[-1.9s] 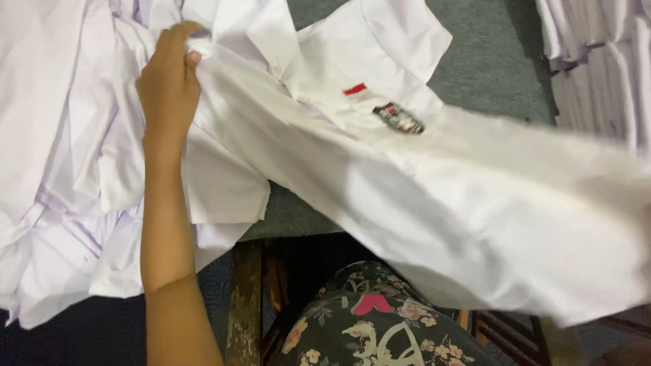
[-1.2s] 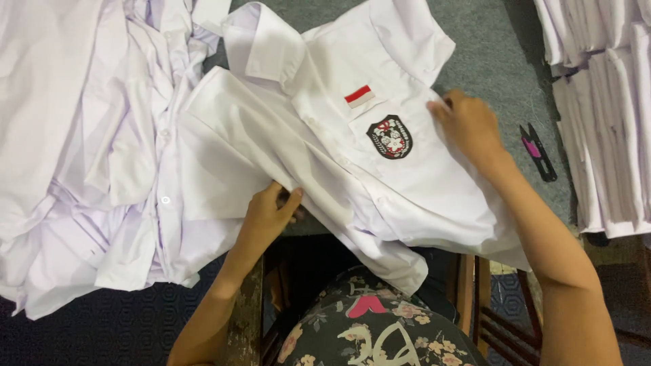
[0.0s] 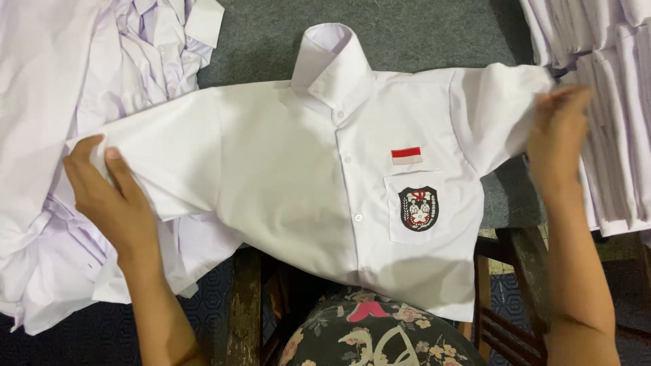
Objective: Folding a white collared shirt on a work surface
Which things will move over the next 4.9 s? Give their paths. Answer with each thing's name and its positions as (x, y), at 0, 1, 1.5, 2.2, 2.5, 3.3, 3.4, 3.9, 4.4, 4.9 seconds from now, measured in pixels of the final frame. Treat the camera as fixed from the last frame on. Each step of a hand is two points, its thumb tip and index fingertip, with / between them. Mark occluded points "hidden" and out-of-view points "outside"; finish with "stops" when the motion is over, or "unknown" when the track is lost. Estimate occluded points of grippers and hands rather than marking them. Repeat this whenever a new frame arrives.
left hand: (107, 150)/(101, 141) (301, 114)/(298, 84) (340, 45)/(351, 49) (322, 66)/(334, 41) (324, 67)/(328, 37) (364, 103)/(347, 98) (366, 110)/(350, 102) (339, 63)/(287, 33) (306, 81)/(323, 62) (303, 69)/(314, 50)
right hand: (554, 106)/(560, 96) (442, 91)/(456, 58) (359, 27)/(371, 54) (379, 68)/(370, 67) (377, 66)/(377, 69) (372, 56)/(379, 75) (373, 48)/(382, 80) (354, 44)/(370, 76) (356, 52)/(379, 76) (353, 70)/(347, 45)

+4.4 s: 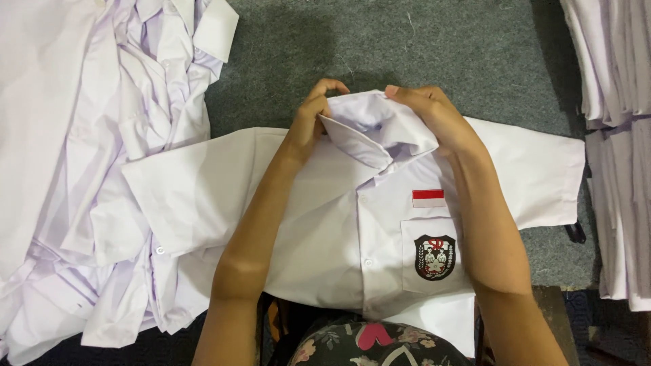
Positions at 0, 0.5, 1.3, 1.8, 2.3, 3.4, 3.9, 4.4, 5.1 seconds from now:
white collared shirt with flag patch and crest: (365, 236) (363, 235) (364, 237) (365, 237) (363, 238) (364, 224) (364, 221) (366, 226) (368, 228)
left hand: (327, 114)/(346, 93) (325, 104)/(338, 81) (333, 121)/(335, 106) (348, 96)/(348, 103) (349, 96)/(345, 89) (299, 125)/(289, 112) (331, 90)/(319, 86) (326, 86)/(316, 96) (337, 111)/(322, 89)
right hand: (387, 90)/(411, 119) (385, 116)/(379, 87) (399, 84)/(392, 80) (401, 74)/(397, 68) (337, 157)/(353, 148) (425, 112)/(432, 110) (388, 77)/(390, 92) (386, 75)/(374, 63) (334, 85)/(332, 83)

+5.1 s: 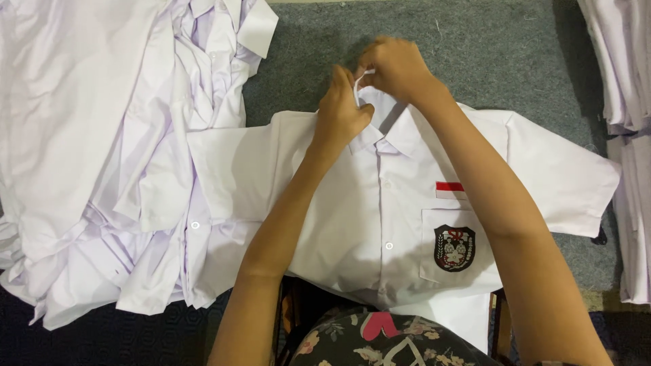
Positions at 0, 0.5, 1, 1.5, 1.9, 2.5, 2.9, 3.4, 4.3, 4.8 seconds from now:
white collared shirt with flag patch and crest: (387, 221) (386, 221) (387, 220) (387, 218) (388, 215) (388, 214) (387, 217) (386, 214) (387, 212) (393, 187)
left hand: (363, 107)/(351, 85) (355, 104)/(352, 91) (357, 84)/(359, 79) (358, 78)/(354, 83) (366, 80)/(360, 84) (360, 77)/(364, 74) (371, 92)/(374, 74) (390, 100)/(368, 69) (293, 108)/(282, 100) (362, 82)/(355, 58)
right hand: (361, 83)/(359, 81) (369, 81)/(362, 76) (419, 79)/(428, 101) (409, 82)/(413, 71) (420, 70)/(436, 79) (433, 69)/(432, 73) (377, 112)/(393, 123) (408, 97)/(418, 70) (508, 90)/(534, 102) (443, 69)/(435, 63)

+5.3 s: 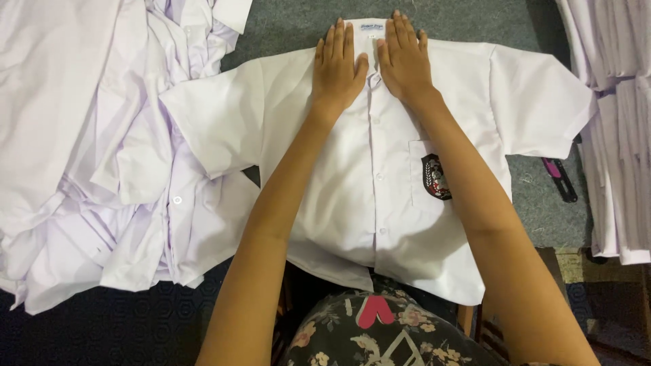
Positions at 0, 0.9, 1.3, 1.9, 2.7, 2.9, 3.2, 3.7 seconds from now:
left hand: (364, 55)/(350, 23) (381, 59)/(367, 27) stops
right hand: (381, 40)/(389, 16) (369, 208)/(362, 193) (330, 257)/(314, 233) (438, 182)/(417, 206) (431, 195)/(416, 199) (384, 217)/(371, 200) (382, 247)/(367, 232) (415, 243)/(399, 239)

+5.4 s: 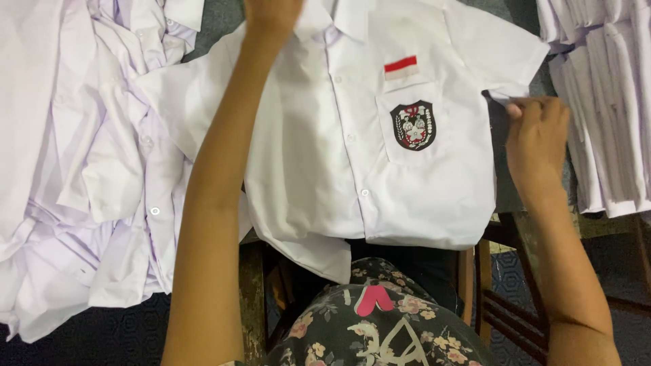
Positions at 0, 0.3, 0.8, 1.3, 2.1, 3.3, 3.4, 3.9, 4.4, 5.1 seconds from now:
black and pink thread snips: hidden (531, 122) (540, 131) (388, 200) (379, 200) (521, 136) (511, 134) hidden hidden hidden
left hand: (328, 14)/(322, 17) (360, 162)/(352, 158) (364, 189)/(357, 190) (356, 191)/(348, 191) (356, 190)/(345, 190) (426, 206)/(443, 198) (401, 198)/(417, 190) (318, 174)/(324, 161) (264, 164)/(258, 145) (384, 159)/(393, 145)
right hand: (512, 108)/(524, 109) (526, 131)/(549, 124) (540, 137)/(543, 131) (395, 205)/(395, 190) (389, 202)/(386, 198) (501, 124)/(502, 117) (485, 123)/(486, 123) (516, 114)/(516, 126) (513, 120)/(513, 122) (508, 117)/(507, 122)

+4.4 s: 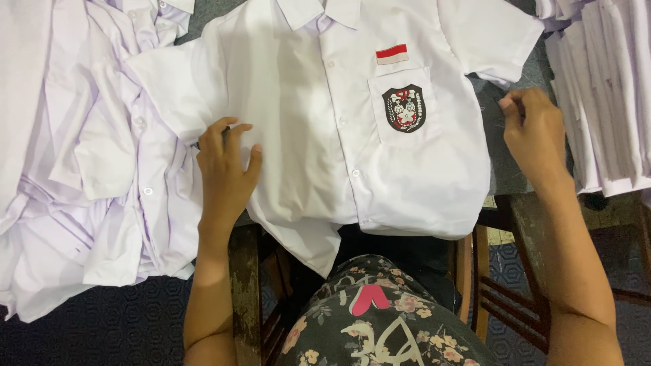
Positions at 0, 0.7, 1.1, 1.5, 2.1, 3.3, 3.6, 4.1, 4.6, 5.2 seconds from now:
black and pink thread snips: hidden hidden hidden (515, 103) (511, 132) (510, 127) (508, 126) (521, 123) (524, 122) (522, 116)
left hand: (255, 148)/(249, 129) (375, 141)/(384, 127) (488, 112)/(481, 110) (492, 100)/(481, 105) (476, 87)/(478, 102) (486, 82)/(483, 96) (481, 78)/(482, 98) (477, 71)/(503, 80) (481, 100)/(476, 102) (430, 63)/(455, 59)
right hand: (507, 104)/(508, 105) (502, 100)/(501, 106) (502, 104)/(500, 108) (499, 115)/(515, 92) (499, 135)/(504, 121) (491, 122)/(495, 111) (490, 122)/(497, 111) (501, 118)/(511, 105) (505, 118)/(515, 104) (514, 120)/(514, 96)

